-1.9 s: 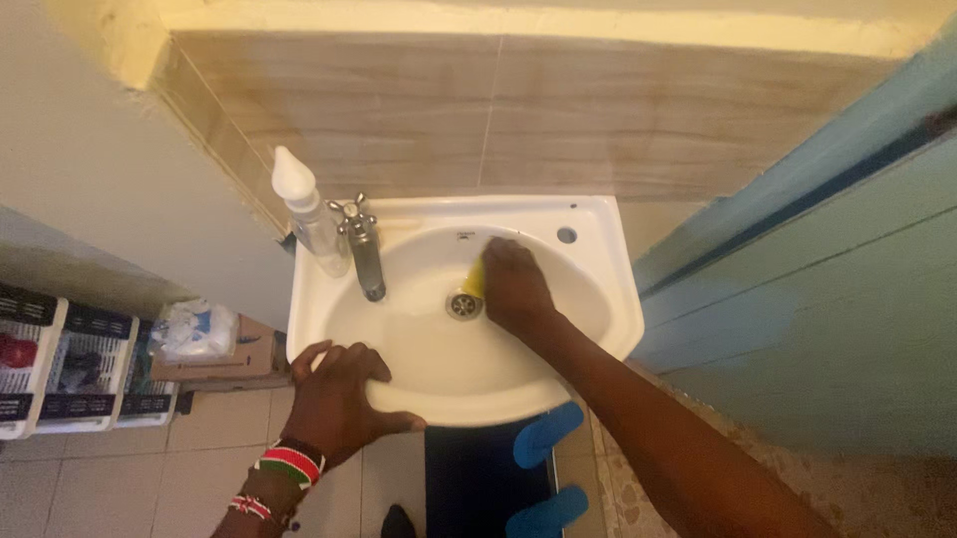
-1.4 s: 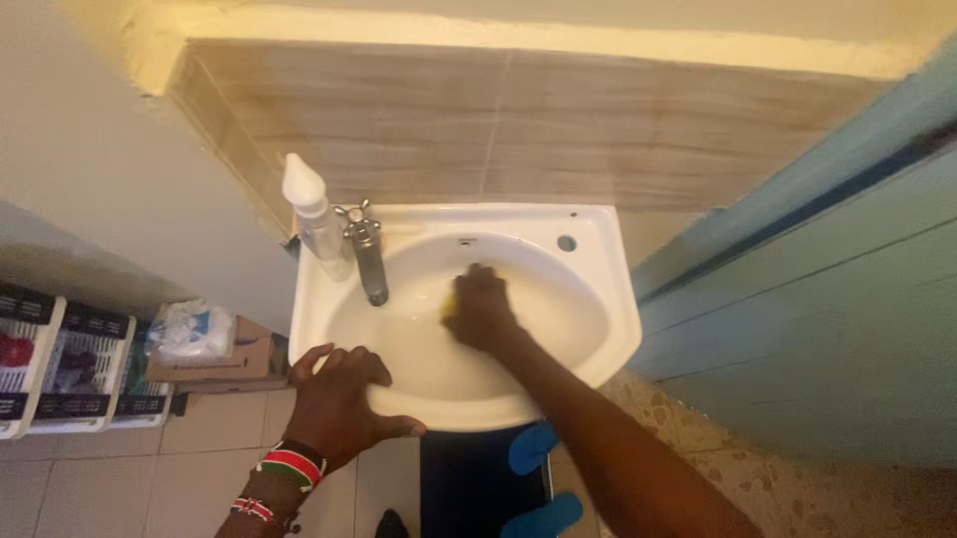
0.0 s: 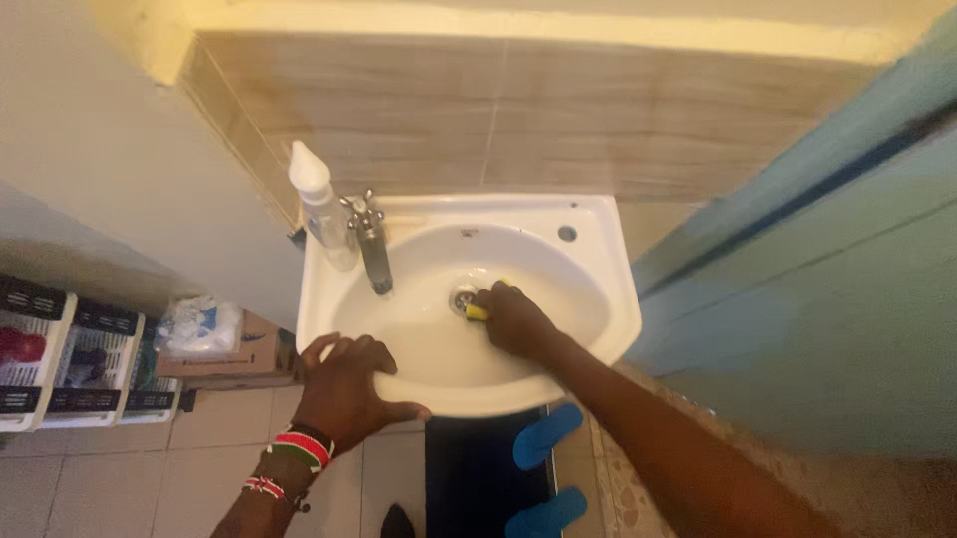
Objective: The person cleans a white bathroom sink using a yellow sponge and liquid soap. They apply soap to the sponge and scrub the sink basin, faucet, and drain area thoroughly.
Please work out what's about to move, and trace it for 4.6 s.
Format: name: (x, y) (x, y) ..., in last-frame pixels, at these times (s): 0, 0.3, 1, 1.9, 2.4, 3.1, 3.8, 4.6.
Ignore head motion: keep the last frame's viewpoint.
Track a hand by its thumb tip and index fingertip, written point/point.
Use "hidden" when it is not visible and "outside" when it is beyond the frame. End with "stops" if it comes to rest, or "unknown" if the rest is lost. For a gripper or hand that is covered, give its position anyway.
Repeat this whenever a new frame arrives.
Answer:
yellow sponge with green scouring side: (483, 303) (398, 332) (460, 320) (410, 318) (384, 315) (377, 312) (472, 334) (544, 253)
left hand: (427, 417)/(390, 367) (426, 412)/(388, 370) (422, 407)/(395, 366) (438, 421)/(404, 378) (436, 413)/(416, 361) (438, 419)/(418, 366) (438, 414)/(418, 361) (427, 417)/(408, 363)
right hand: (493, 318)/(477, 304) (404, 342)/(397, 326) (464, 332)/(452, 326) (416, 322)/(407, 314) (384, 327)/(375, 310) (366, 325)/(368, 320) (464, 344)/(477, 344) (530, 292)/(531, 288)

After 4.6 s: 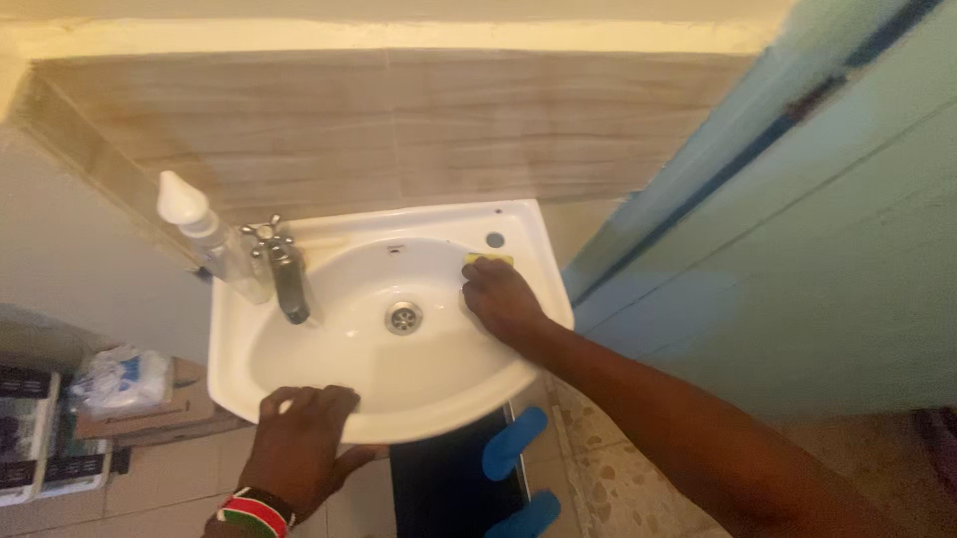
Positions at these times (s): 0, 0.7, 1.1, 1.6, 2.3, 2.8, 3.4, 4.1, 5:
yellow sponge with green scouring side: (484, 263) (449, 267) (443, 298) (402, 330) (380, 372) (355, 341) (340, 316) (318, 348) (322, 361)
right hand: (476, 304)/(476, 299) (439, 299)/(437, 293) (440, 307)/(444, 299) (408, 339)/(403, 328) (383, 381)/(384, 375) (349, 356)/(351, 344) (333, 331)/(330, 320) (316, 362)/(317, 349) (318, 371)/(321, 362)

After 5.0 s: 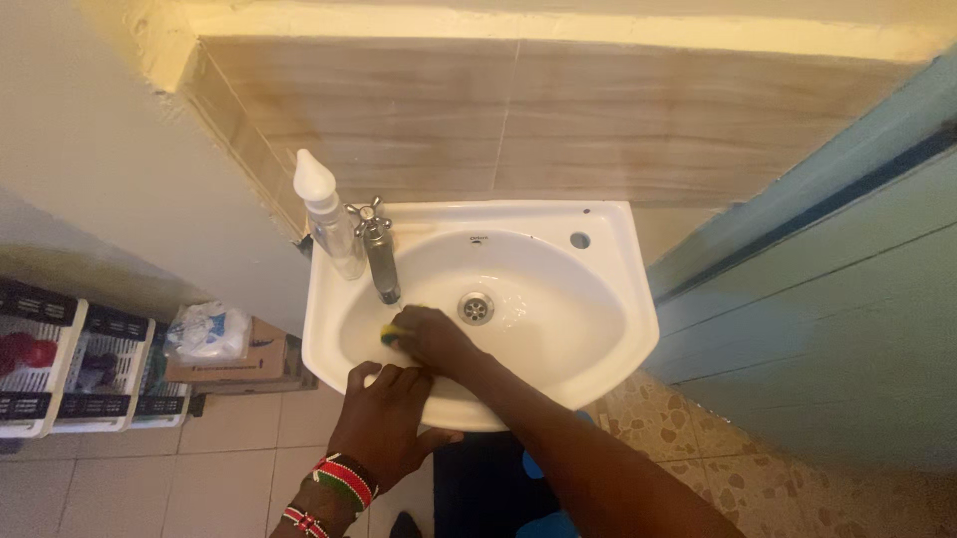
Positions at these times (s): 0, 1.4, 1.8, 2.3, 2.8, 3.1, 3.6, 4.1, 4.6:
yellow sponge with green scouring side: (395, 333) (427, 364) (492, 367) (478, 313) (426, 331) (440, 306) (505, 297) (485, 289) (430, 231)
left hand: (459, 439)/(432, 381) (456, 444)/(423, 380) (450, 435)/(421, 378) (412, 377)/(392, 385) (439, 374)/(421, 390) (431, 370)/(417, 338) (410, 314)/(417, 309) (404, 353)/(394, 355) (411, 352)/(401, 356)
right hand: (391, 342)/(394, 334) (426, 373)/(440, 379) (491, 374)/(509, 376) (485, 314)/(486, 298) (428, 348)/(433, 344) (437, 322)/(440, 314) (488, 317)/(488, 300) (496, 301)/(492, 287) (435, 241)/(440, 223)

